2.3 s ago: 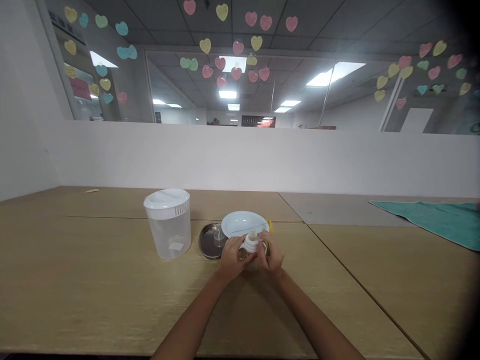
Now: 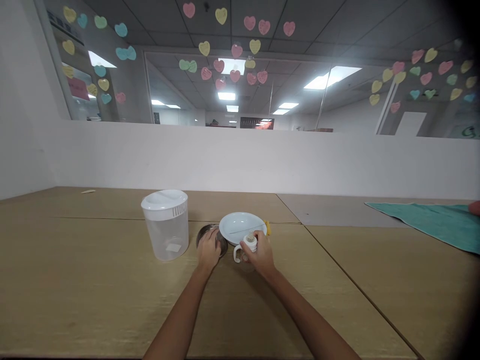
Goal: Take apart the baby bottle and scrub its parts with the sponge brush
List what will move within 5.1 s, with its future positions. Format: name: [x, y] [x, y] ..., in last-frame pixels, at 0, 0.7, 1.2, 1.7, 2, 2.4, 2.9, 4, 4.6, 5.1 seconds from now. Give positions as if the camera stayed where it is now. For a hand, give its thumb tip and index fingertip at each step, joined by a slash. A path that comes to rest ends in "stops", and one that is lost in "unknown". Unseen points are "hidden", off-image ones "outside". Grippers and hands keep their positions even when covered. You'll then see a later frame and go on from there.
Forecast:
clear dome bottle cap: [215, 236] [213, 236] [242, 239] [249, 239] stops
left hand: [217, 240]/[220, 230] [217, 235]/[209, 224] [240, 252]/[236, 244] [252, 258]/[242, 231] stops

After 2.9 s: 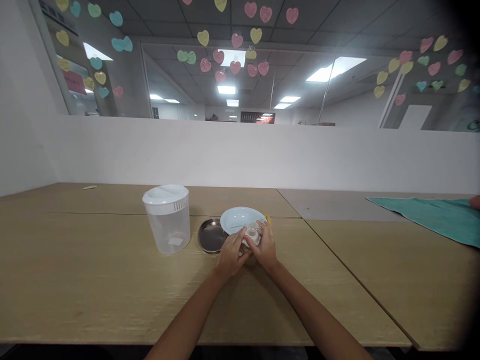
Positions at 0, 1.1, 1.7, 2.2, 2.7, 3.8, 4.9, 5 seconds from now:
clear dome bottle cap: [253, 232] [254, 230] [253, 231] [252, 231] [274, 221] [236, 223] stops
right hand: [248, 236]/[257, 222] [249, 235]/[254, 223] [250, 237]/[254, 222] [248, 238]/[254, 221] [268, 228]/[278, 216] [248, 237]/[250, 231] [246, 240]/[253, 217] [249, 239]/[255, 216]

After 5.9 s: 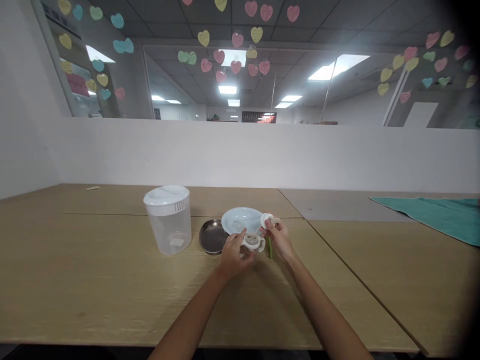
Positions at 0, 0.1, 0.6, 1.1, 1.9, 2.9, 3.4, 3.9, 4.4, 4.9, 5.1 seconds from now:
white screw collar ring: [267, 221] [271, 219] [278, 217] [260, 226] [252, 239] [232, 230] [237, 231] stops
translucent bottle nipple: [275, 220] [280, 218] [287, 218] [265, 225] hidden [275, 220] hidden hidden hidden hidden hidden
left hand: [252, 252]/[248, 229] [252, 252]/[248, 229] [251, 252]/[248, 229] [252, 252]/[249, 229] [248, 250]/[247, 231] [236, 232]/[229, 223] [236, 233]/[233, 226] [209, 225]/[196, 216] [190, 223]/[148, 234] [187, 224]/[150, 229] [191, 225]/[153, 227]
right hand: [267, 220]/[265, 215] [274, 217]/[268, 214] [283, 214]/[277, 214] [261, 223]/[257, 223] [248, 243]/[247, 230] [275, 220]/[269, 217] [260, 227]/[259, 227] [265, 226]/[258, 224] [267, 225]/[258, 231] stops

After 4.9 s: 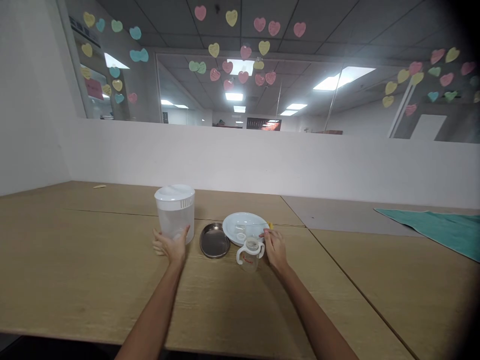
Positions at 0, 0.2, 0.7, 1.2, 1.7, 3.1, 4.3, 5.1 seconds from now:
clear pitcher with white lid: [176, 216] [177, 216] [178, 217] [181, 216] [199, 217] [197, 211] [189, 211] [180, 218]
left hand: [188, 225]/[153, 228] [192, 227]/[155, 227] [192, 227]/[159, 224] [193, 228]/[160, 221] [205, 234]/[185, 218] [206, 233]/[173, 219] [199, 229]/[166, 220] [195, 228]/[159, 225]
right hand: [266, 232]/[259, 237] [266, 233]/[259, 239] [261, 237]/[256, 242] [259, 237]/[256, 244] [259, 240]/[257, 248] [259, 239]/[259, 250] [259, 239]/[260, 249] [276, 232]/[276, 237]

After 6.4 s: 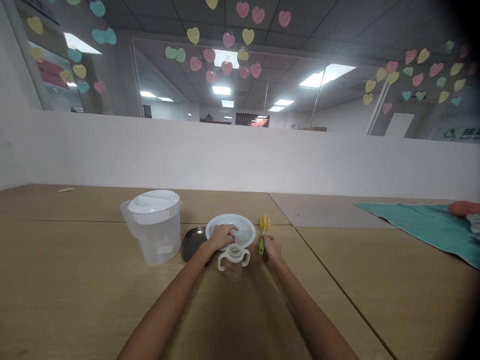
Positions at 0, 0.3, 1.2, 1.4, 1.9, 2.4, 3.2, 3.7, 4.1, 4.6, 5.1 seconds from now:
clear dome bottle cap: hidden hidden hidden hidden hidden hidden hidden hidden hidden [219, 234] [211, 227]
thin straw with weighted ball: hidden [232, 236] [221, 238] [214, 233] [202, 227] [200, 234] hidden hidden hidden [203, 246] [203, 246]
yellow sponge brush with green handle: hidden [261, 221] [226, 232] [219, 240] [221, 239] [234, 235] [231, 234] [226, 239] [223, 247] [216, 243] [209, 243]
left hand: [233, 241]/[239, 232] [230, 232]/[228, 218] [221, 232]/[210, 219] [215, 229]/[200, 218] [199, 224]/[191, 225] [198, 224]/[193, 228] [204, 237]/[206, 234] [218, 236]/[219, 232] [222, 239]/[219, 229] [226, 239]/[232, 230] [210, 230]/[211, 220]

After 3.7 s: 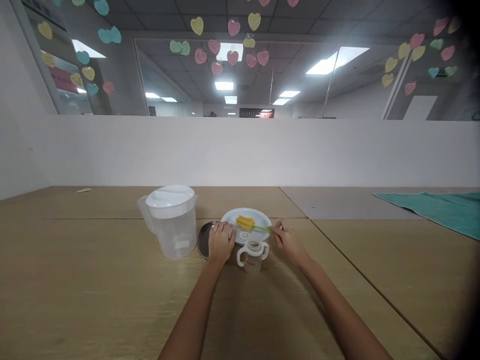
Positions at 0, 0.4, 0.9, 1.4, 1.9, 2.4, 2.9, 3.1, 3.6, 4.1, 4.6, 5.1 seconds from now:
clear dome bottle cap: hidden hidden [233, 227] [225, 220] [225, 224] hidden hidden hidden hidden hidden hidden hidden
yellow sponge brush with green handle: [255, 227] [253, 234] [246, 230] [247, 227] [257, 222] [276, 205] [273, 204] [287, 212] [279, 221] [283, 223] [284, 226] [269, 231]
left hand: [233, 229]/[233, 226] [236, 233]/[232, 223] [242, 232]/[247, 223] [225, 223]/[225, 213] [231, 229]/[229, 218] [208, 235]/[216, 222] [212, 229]/[216, 220] [215, 228]/[219, 220] [217, 228]/[218, 217] [218, 229]/[221, 219] [218, 229]/[223, 222] [220, 229]/[224, 223]
right hand: [275, 231]/[267, 229] [276, 232]/[268, 234] [267, 236]/[259, 234] [267, 229]/[263, 227] [277, 225]/[278, 224] [287, 219]/[288, 218] [275, 191]/[275, 188] [256, 206]/[256, 205] [259, 226]/[257, 222] [266, 216]/[262, 217] [266, 216]/[263, 217] [246, 233]/[247, 232]

